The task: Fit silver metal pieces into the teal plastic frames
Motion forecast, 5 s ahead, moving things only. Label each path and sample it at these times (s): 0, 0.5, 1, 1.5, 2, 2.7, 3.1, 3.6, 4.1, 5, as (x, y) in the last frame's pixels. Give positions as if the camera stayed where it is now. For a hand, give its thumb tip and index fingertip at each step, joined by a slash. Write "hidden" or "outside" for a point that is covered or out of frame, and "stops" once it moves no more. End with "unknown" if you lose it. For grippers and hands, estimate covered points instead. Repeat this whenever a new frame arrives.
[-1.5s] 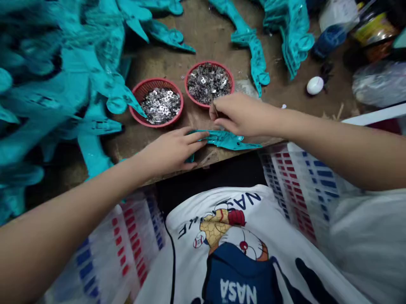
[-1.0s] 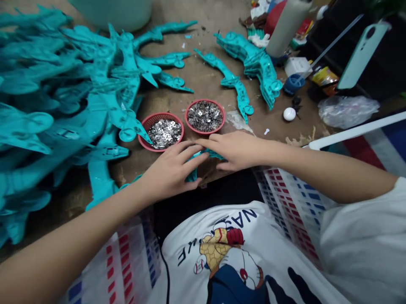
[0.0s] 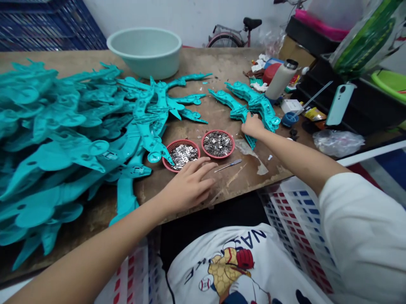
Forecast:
teal plastic frame: hidden hidden (138, 130) (146, 107) (216, 193) (211, 189) (205, 189) stops
left hand: (209, 186)/(211, 183) (210, 191)/(213, 187) (215, 196)/(213, 194) (152, 132)/(128, 122) (205, 189)/(208, 183) (206, 204)/(216, 194) (193, 166)/(192, 160) (186, 162)/(186, 165) (183, 161)/(189, 160) (203, 175)/(206, 173)
right hand: (244, 125)/(250, 113) (232, 125)/(241, 106) (144, 143)/(141, 127) (161, 143)/(155, 122) (212, 166)/(204, 158) (220, 146)/(218, 145) (221, 142)/(219, 143) (221, 140)/(219, 140) (216, 144)/(218, 143) (231, 177)/(228, 179)

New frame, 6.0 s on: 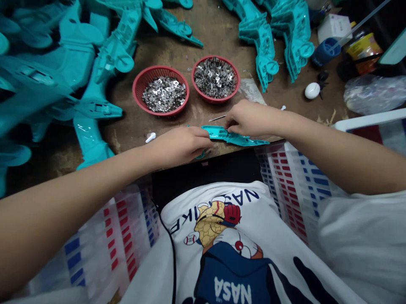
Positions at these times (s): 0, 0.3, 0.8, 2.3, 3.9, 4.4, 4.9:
thin metal tool: (219, 118) (219, 118) hidden (214, 120) (219, 127) (222, 111) (217, 110)
left hand: (204, 146)/(213, 151) (205, 145)/(212, 148) (206, 128)/(193, 130) (207, 162)/(218, 132) (207, 152)/(214, 123) (206, 151)/(216, 131) (205, 152)/(215, 130)
right hand: (228, 131)/(225, 134) (231, 130)/(226, 134) (213, 125)/(207, 125) (221, 119)/(215, 123) (227, 131)/(226, 128) (223, 122)/(218, 122) (222, 118)/(217, 118)

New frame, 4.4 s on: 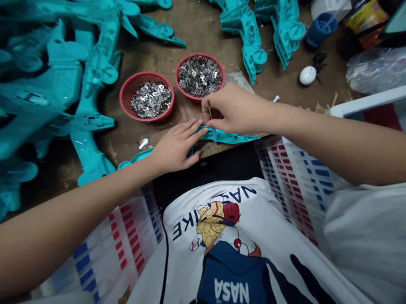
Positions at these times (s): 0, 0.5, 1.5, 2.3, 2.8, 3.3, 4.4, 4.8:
teal plastic frame: (197, 139) (197, 138) outside (238, 10) (241, 0) (246, 8) stops
teal plastic frame: hidden hidden (99, 10) (99, 10) (99, 10) (95, 23) (194, 146) (185, 134)
thin metal tool: (209, 111) (205, 110) (217, 117) (217, 117) (217, 117) (217, 117) (219, 112) (234, 104)
left hand: (199, 152)/(208, 130) (198, 153)/(207, 130) (174, 128)/(183, 98) (177, 129)/(185, 123) (183, 131)/(184, 127) (188, 139)/(185, 138) (177, 147)/(199, 131) (167, 138)/(187, 123)
right hand: (210, 121)/(205, 122) (208, 118)/(204, 118) (227, 68)/outside (240, 60)/(252, 12) (241, 41)/outside (88, 33)/(95, 32) (229, 111)/(228, 111) (220, 76)/(221, 78)

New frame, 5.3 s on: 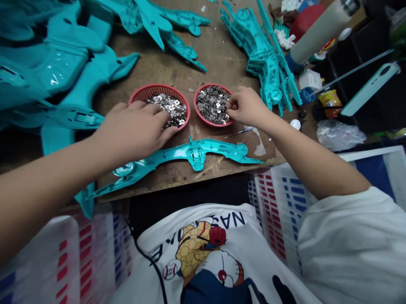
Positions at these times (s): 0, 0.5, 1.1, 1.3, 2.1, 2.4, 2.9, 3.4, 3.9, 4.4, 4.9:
small silver metal piece: hidden hidden hidden hidden (194, 131) (200, 141) (202, 138) (203, 138) (204, 140) (202, 145) hidden
right hand: (230, 110)/(227, 111) (235, 143)/(233, 146) (217, 146)/(215, 150) (217, 146)/(216, 151) (202, 133)/(189, 127) (199, 138)/(192, 141) (202, 133)/(197, 139) (204, 133)/(198, 138) (203, 133)/(197, 137) (204, 140)/(199, 143) (205, 137)/(203, 140)

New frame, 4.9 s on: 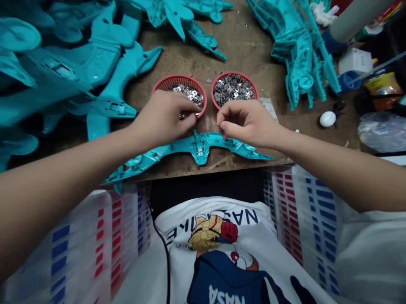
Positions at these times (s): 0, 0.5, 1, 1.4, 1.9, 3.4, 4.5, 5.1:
teal plastic frame: (200, 147) (200, 147) (207, 148) (207, 147) (211, 146) stops
thin metal tool: hidden hidden hidden hidden (260, 125) (239, 123) (243, 123) (260, 121)
left hand: (203, 121)/(204, 122) (216, 137)/(212, 146) (212, 157)/(218, 146) (212, 157)/(218, 146) (212, 156)/(223, 142) (210, 154)/(225, 131) (210, 155)/(222, 137) (211, 156)/(221, 141)
right hand: (219, 126)/(217, 129) (219, 130)/(214, 133) (223, 137)/(223, 144) (225, 134)/(225, 140) (260, 103)/(268, 111) (247, 138)/(245, 139) (237, 132)/(228, 128) (232, 157)/(224, 136)

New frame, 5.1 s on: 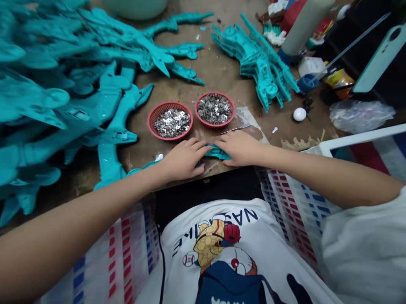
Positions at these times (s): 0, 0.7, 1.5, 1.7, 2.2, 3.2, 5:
teal plastic frame: (204, 153) (238, 77) (233, 80) (234, 85) stops
teal plastic frame: hidden hidden outside outside (211, 153) (200, 152) (197, 151)
left hand: (204, 163)/(212, 149) (176, 113)/(184, 102) outside unknown
right hand: (223, 160)/(213, 144) (244, 95)/(251, 87) (228, 96)/(227, 85) (225, 89)/(241, 33) (239, 156)/(233, 144) (219, 111)/(218, 114) (218, 121)/(215, 124)

